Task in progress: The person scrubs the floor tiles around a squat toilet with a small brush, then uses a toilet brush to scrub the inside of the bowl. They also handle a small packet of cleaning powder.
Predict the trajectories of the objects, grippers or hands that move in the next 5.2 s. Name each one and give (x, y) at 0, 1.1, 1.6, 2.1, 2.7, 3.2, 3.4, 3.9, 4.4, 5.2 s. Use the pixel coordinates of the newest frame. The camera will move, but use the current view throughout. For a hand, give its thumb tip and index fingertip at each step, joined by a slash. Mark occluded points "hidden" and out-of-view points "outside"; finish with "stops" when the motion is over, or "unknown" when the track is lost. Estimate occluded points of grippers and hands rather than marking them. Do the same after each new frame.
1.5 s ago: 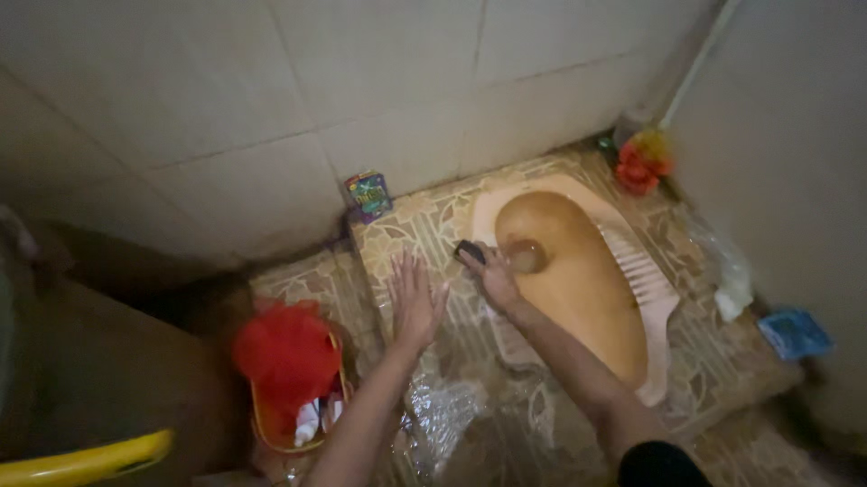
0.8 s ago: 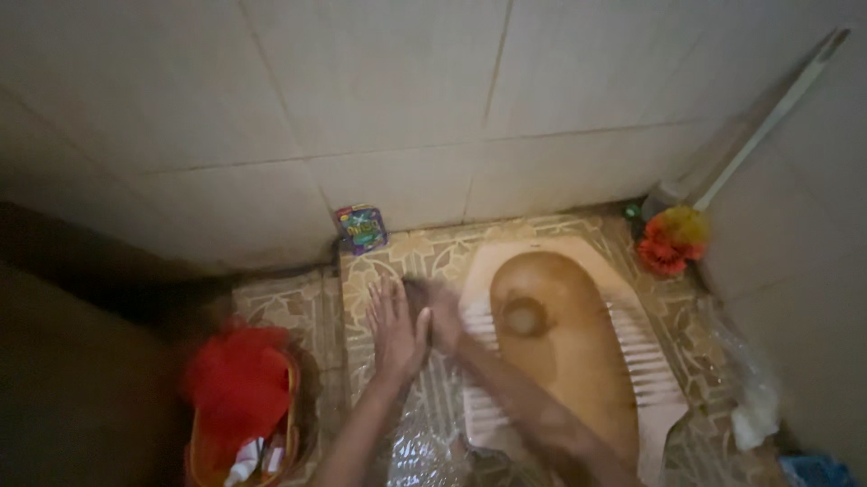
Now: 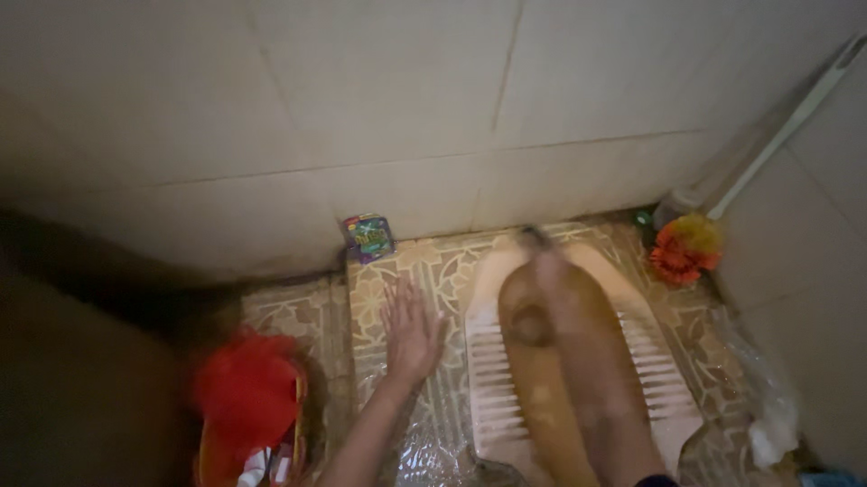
small black scrub brush: (532, 239) (678, 296) (432, 416) (399, 424) outside (365, 475) (374, 473) outside outside outside
left hand: (443, 315)/(411, 281) (545, 328)/(518, 288) (440, 349)/(406, 314) (373, 382)/(336, 348) (337, 443)/(285, 418) outside/(279, 474) outside outside outside outside
right hand: (533, 234)/(522, 226) (673, 319)/(670, 298) (427, 388)/(419, 379) (406, 405)/(397, 386) outside (363, 485)/(354, 473) (395, 454)/(373, 456) outside outside outside

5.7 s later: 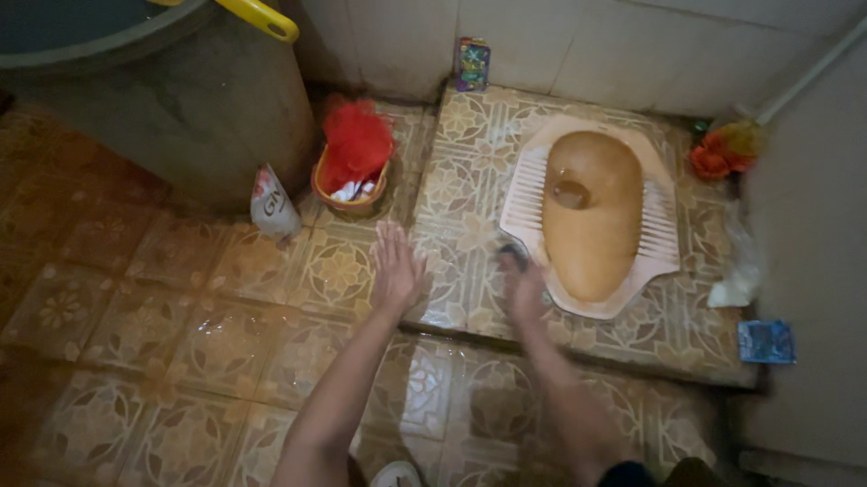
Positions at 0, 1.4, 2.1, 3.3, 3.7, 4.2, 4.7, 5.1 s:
small black scrub brush: (512, 258) (509, 226) (431, 270) (440, 293) (462, 306) (586, 332) (636, 325) (692, 319)
left hand: (425, 257)/(397, 227) (406, 253)/(382, 226) (410, 244)/(388, 219) (427, 248)/(404, 220) (464, 257)/(442, 229) (537, 283)/(538, 262) (649, 330)/(652, 304) (684, 330)/(689, 297)
right hand: (490, 270)/(496, 265) (485, 229)/(482, 238) (438, 276)/(429, 273) (448, 293)/(441, 281) (472, 299)/(459, 292) (590, 336)/(579, 323) (656, 329)/(650, 314) (724, 290)/(729, 280)

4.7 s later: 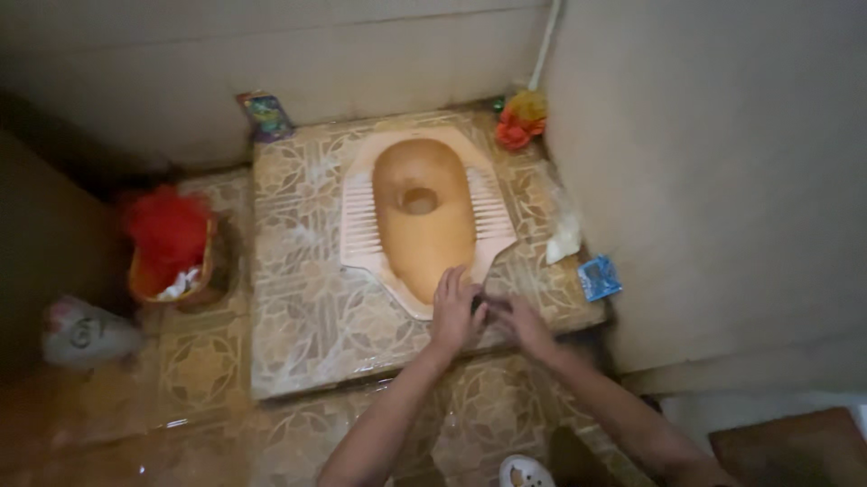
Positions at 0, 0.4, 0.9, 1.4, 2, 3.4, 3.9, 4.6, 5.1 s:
small black scrub brush: (492, 303) (537, 279) (537, 279) (537, 279) (537, 279) (554, 205) (537, 182) (510, 257) (521, 297)
clear plastic bag of white powder: (564, 230) (564, 230) (565, 240) (563, 230) (547, 197) (513, 167) (505, 153) (521, 126) (573, 152)
left hand: (482, 308)/(476, 284) (516, 296)/(510, 265) (531, 284)/(525, 259) (537, 260)/(532, 239) (563, 213)/(546, 198) (516, 186)/(510, 173) (506, 165)/(499, 156) (521, 150)/(516, 140) (571, 177)/(571, 165)
right hand: (500, 303)/(496, 289) (552, 244)/(553, 233) (564, 234)/(569, 221) (574, 222)/(571, 215) (562, 224)/(558, 220) (543, 202)/(543, 205) (532, 183)/(529, 183) (519, 241)/(509, 234) (525, 292)/(526, 275)

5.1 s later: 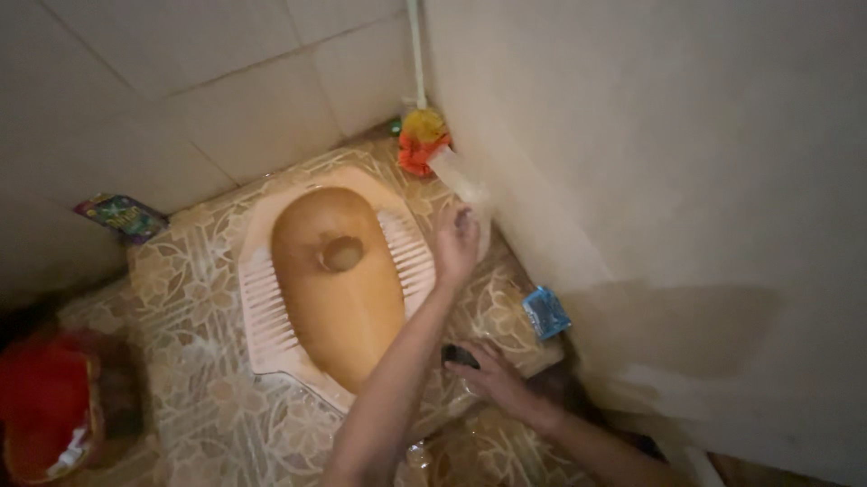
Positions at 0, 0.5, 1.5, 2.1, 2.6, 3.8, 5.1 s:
small black scrub brush: (462, 357) (449, 363) (422, 376) (466, 327) (456, 327) (459, 336) (470, 334)
clear plastic bag of white powder: (466, 196) (495, 251) (492, 263) stops
left hand: (472, 223)/(469, 210) (527, 286)/(506, 259) (414, 376)/(383, 345) (381, 389)/(350, 359) (373, 399)/(341, 369) (395, 379)/(363, 348) (392, 360)/(352, 327)
right hand: (458, 365)/(457, 339) (476, 324)/(477, 299) (416, 377)/(413, 351) (453, 350)/(447, 333) (434, 358)/(436, 339) (457, 340)/(454, 324) (391, 307)/(393, 296)

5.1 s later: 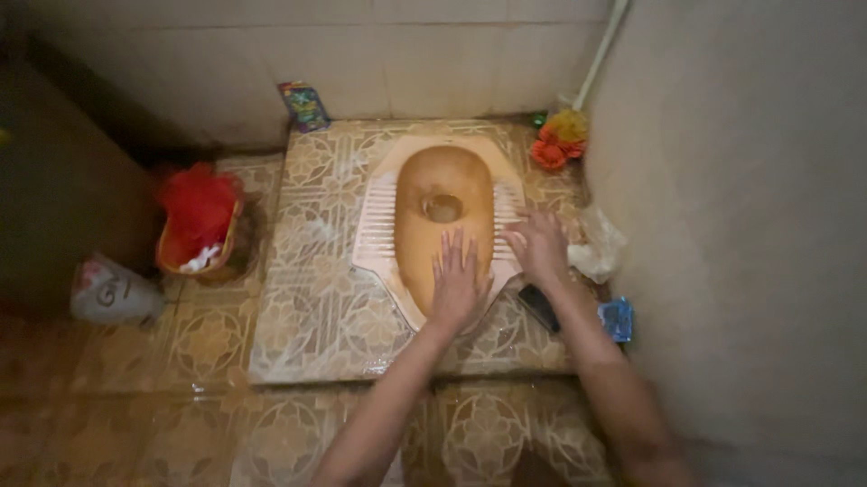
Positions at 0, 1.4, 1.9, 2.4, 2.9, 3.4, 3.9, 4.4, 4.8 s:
colourful detergent packet: (305, 106) (305, 106) (317, 98) (327, 101) (394, 139) (416, 158) (430, 163) (451, 178) (453, 169)
left hand: (491, 276)/(471, 237) (309, 126)/(298, 99) (324, 100)/(317, 92) (319, 99)/(317, 93) (381, 118)/(377, 121) (404, 136)/(400, 138) (422, 143)/(418, 143) (445, 151)/(444, 150) (446, 147)/(443, 148)
right hand: (507, 235)/(512, 228) (312, 134)/(312, 108) (322, 128)/(321, 107) (332, 112)/(351, 87) (406, 137)/(404, 136) (423, 162)/(421, 161) (449, 161)/(443, 156) (475, 175)/(459, 168) (469, 168)/(460, 163)

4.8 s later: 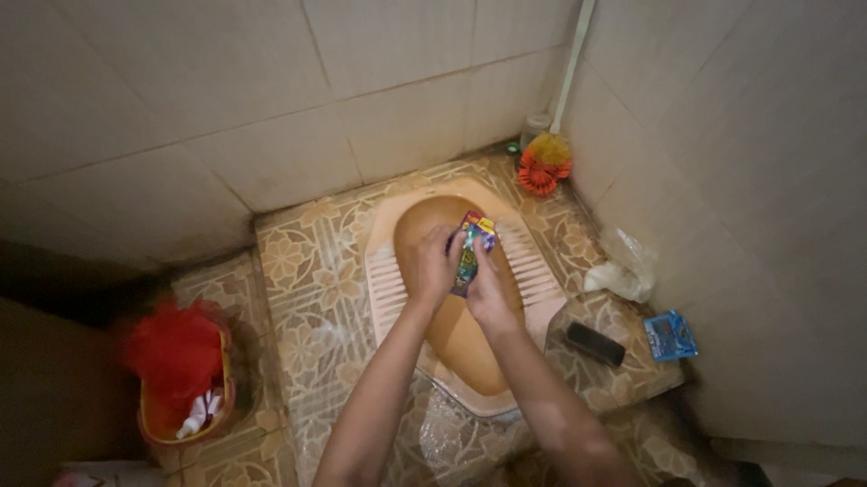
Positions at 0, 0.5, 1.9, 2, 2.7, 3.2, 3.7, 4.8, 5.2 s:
colourful detergent packet: (471, 252) (441, 237) (318, 196) (312, 196) (304, 204) stops
long toilet brush with orange and yellow bristles: (555, 130) (555, 130) (555, 130) (555, 130) (555, 130) (560, 108) (570, 102) (470, 256) (482, 300)
left hand: (461, 235)/(457, 235) (425, 227)/(418, 225) (325, 223)/(295, 200) (323, 217)/(300, 197) (463, 192)/(445, 155) (537, 169)/(516, 126) (538, 150)/(519, 114) (482, 258)/(473, 229) (456, 292)/(434, 249)
right hand: (481, 241)/(467, 236) (449, 248)/(451, 235) (329, 199)/(336, 190) (325, 202)/(333, 186) (460, 176)/(463, 144) (542, 118)/(552, 101) (557, 108)/(560, 99) (493, 239)/(500, 241) (513, 307)/(519, 304)

